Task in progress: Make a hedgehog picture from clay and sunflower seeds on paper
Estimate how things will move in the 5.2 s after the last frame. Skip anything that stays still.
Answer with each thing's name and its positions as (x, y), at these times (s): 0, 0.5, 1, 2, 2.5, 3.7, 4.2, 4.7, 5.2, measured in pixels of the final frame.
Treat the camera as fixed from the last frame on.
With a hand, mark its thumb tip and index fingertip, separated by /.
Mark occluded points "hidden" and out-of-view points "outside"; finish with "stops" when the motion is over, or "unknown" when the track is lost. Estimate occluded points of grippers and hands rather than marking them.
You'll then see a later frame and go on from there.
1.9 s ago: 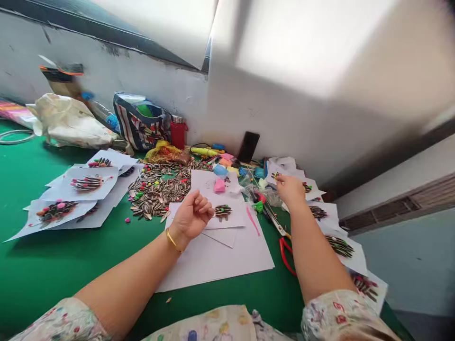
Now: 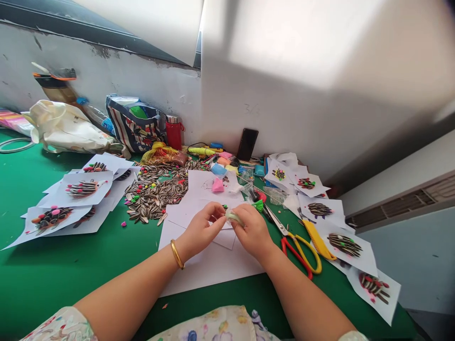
left hand: (227, 218)/(225, 216) (228, 217)/(225, 219) (225, 216)/(222, 222) (229, 220)/(224, 227) (228, 220)/(227, 228) (223, 222)/(223, 229) (224, 227)/(224, 233) (231, 224)/(228, 229) (233, 224)/(229, 229)
right hand: (232, 219)/(228, 218) (231, 220)/(228, 218) (233, 221)/(228, 209) (236, 221)/(236, 227) (234, 221)/(233, 226) (229, 225)/(228, 217) (231, 228)/(229, 233) (236, 222)/(234, 231) (245, 218)/(247, 227)

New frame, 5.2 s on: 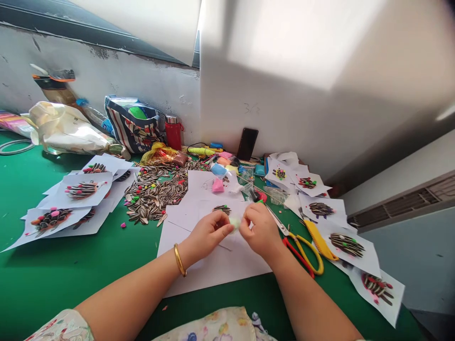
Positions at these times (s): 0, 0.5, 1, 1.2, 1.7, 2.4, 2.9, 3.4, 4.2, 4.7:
small bag of pale green clay: (235, 223) (236, 226) (236, 226) (236, 226) (240, 227) hidden hidden hidden (247, 214) (247, 214)
small bag of pink clay: (218, 186) (218, 186) (215, 185) (213, 189) (211, 205) (236, 213) (233, 218) (233, 221) (226, 205) (220, 199)
left hand: (233, 225)/(229, 229) (205, 198)/(204, 209) (203, 198)/(204, 208) (208, 199)/(203, 188) (218, 207)/(207, 186) (224, 216)/(225, 203) (227, 221)/(231, 217) (224, 220)/(224, 223) (220, 211)/(222, 214) (219, 208)/(221, 213)
right hand: (245, 219)/(247, 227) (240, 204)/(244, 208) (215, 180)/(224, 185) (214, 190)/(218, 189) (241, 228)/(241, 222) (232, 219)/(230, 204) (233, 221)/(233, 226) (232, 229)/(227, 217) (237, 148)/(252, 149) (238, 147)/(252, 147)

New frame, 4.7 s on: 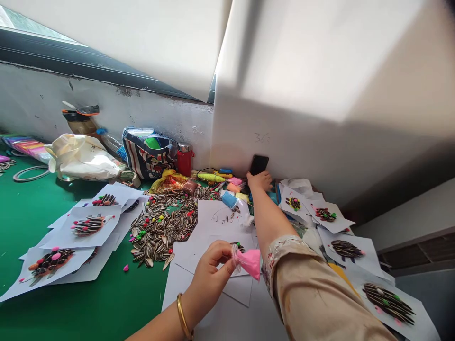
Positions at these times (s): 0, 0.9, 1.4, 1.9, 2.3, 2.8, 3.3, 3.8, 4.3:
small bag of pink clay: (249, 261) (250, 261) (249, 260) (250, 259) (250, 260) (250, 260) (253, 283) (262, 285) (265, 282)
left hand: (239, 257)/(240, 261) (238, 257)/(239, 260) (238, 255)/(239, 260) (238, 255)/(238, 259) (239, 254)/(240, 259) (238, 255)/(239, 259) (239, 265)/(244, 260) (248, 280)/(258, 273) (249, 282)/(256, 273)
right hand: (250, 173)/(264, 173) (260, 176)/(264, 177) (258, 181)/(262, 181) (255, 178)/(261, 179) (259, 176)/(262, 179) (266, 172)/(264, 175) (249, 272)/(238, 272) (253, 276)/(254, 286) (254, 277)/(249, 278)

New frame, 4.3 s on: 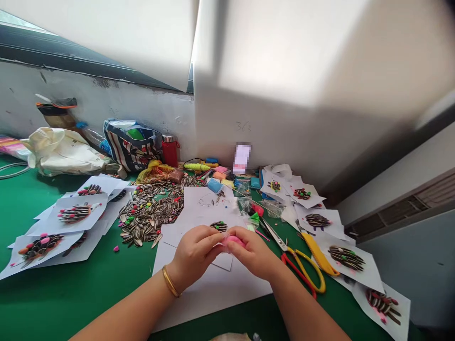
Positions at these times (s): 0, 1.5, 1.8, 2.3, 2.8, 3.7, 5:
small bag of pink clay: (233, 242) (245, 233) (244, 230) (233, 240) (258, 224) stops
small pinch of pink clay: hidden (222, 234) (216, 226) (221, 237) (212, 223) (222, 241) (223, 242)
left hand: (223, 246)/(228, 238) (220, 236)/(225, 235) (218, 228)/(220, 217) (223, 239)/(224, 235) (216, 225)/(216, 215) (223, 240)/(227, 244) (224, 236)/(224, 253)
right hand: (226, 242)/(224, 244) (239, 231)/(238, 237) (242, 228)/(240, 227) (231, 239)/(228, 242) (260, 220)/(255, 218) (221, 245)/(216, 238) (224, 243)/(221, 245)

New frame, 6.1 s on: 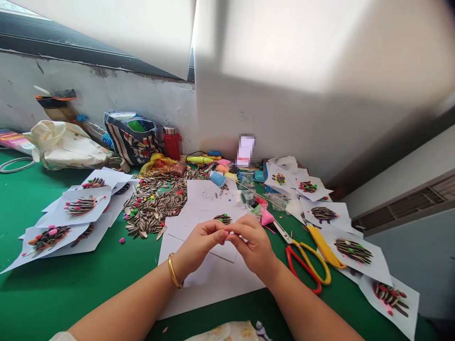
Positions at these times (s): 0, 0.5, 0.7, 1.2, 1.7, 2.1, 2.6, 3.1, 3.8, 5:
left hand: (228, 232)/(229, 238) (229, 228)/(231, 241) (228, 230)/(231, 233) (229, 229)/(231, 235) (231, 228)/(230, 237) (231, 232)/(229, 236) (230, 226)/(229, 238) (226, 226)/(225, 233) (230, 229)/(231, 234) (223, 222)/(225, 223)
right hand: (230, 235)/(222, 229) (228, 234)/(220, 229) (227, 234)/(221, 224) (228, 233)/(223, 224) (230, 232)/(226, 232) (233, 233)/(229, 235) (230, 232)/(226, 233) (236, 227)/(235, 231) (229, 230)/(228, 234) (233, 226)/(229, 226)

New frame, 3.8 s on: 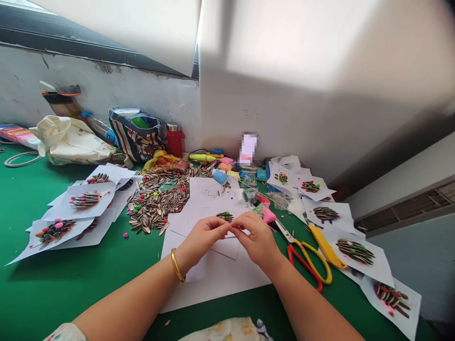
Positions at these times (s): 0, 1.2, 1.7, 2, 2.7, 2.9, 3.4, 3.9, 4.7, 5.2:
small pinch of pink clay: (230, 226) (230, 221) (236, 229) (232, 220) (233, 228) (219, 239) hidden hidden hidden hidden
left hand: (233, 226)/(233, 231) (225, 218)/(228, 220) (227, 219)/(224, 226) (225, 217)/(229, 221) (222, 214)/(224, 224) (219, 213)/(222, 217) (209, 208)/(207, 212) (210, 207)/(207, 211) (210, 208)/(209, 212) (211, 211)/(212, 214)
right hand: (232, 227)/(230, 231) (235, 223)/(231, 223) (235, 225)/(238, 231) (237, 222)/(231, 219) (234, 229)/(231, 233) (220, 240)/(216, 238) (207, 258)/(199, 240) (209, 256)/(203, 233) (210, 266)/(200, 248) (216, 245)/(213, 247)

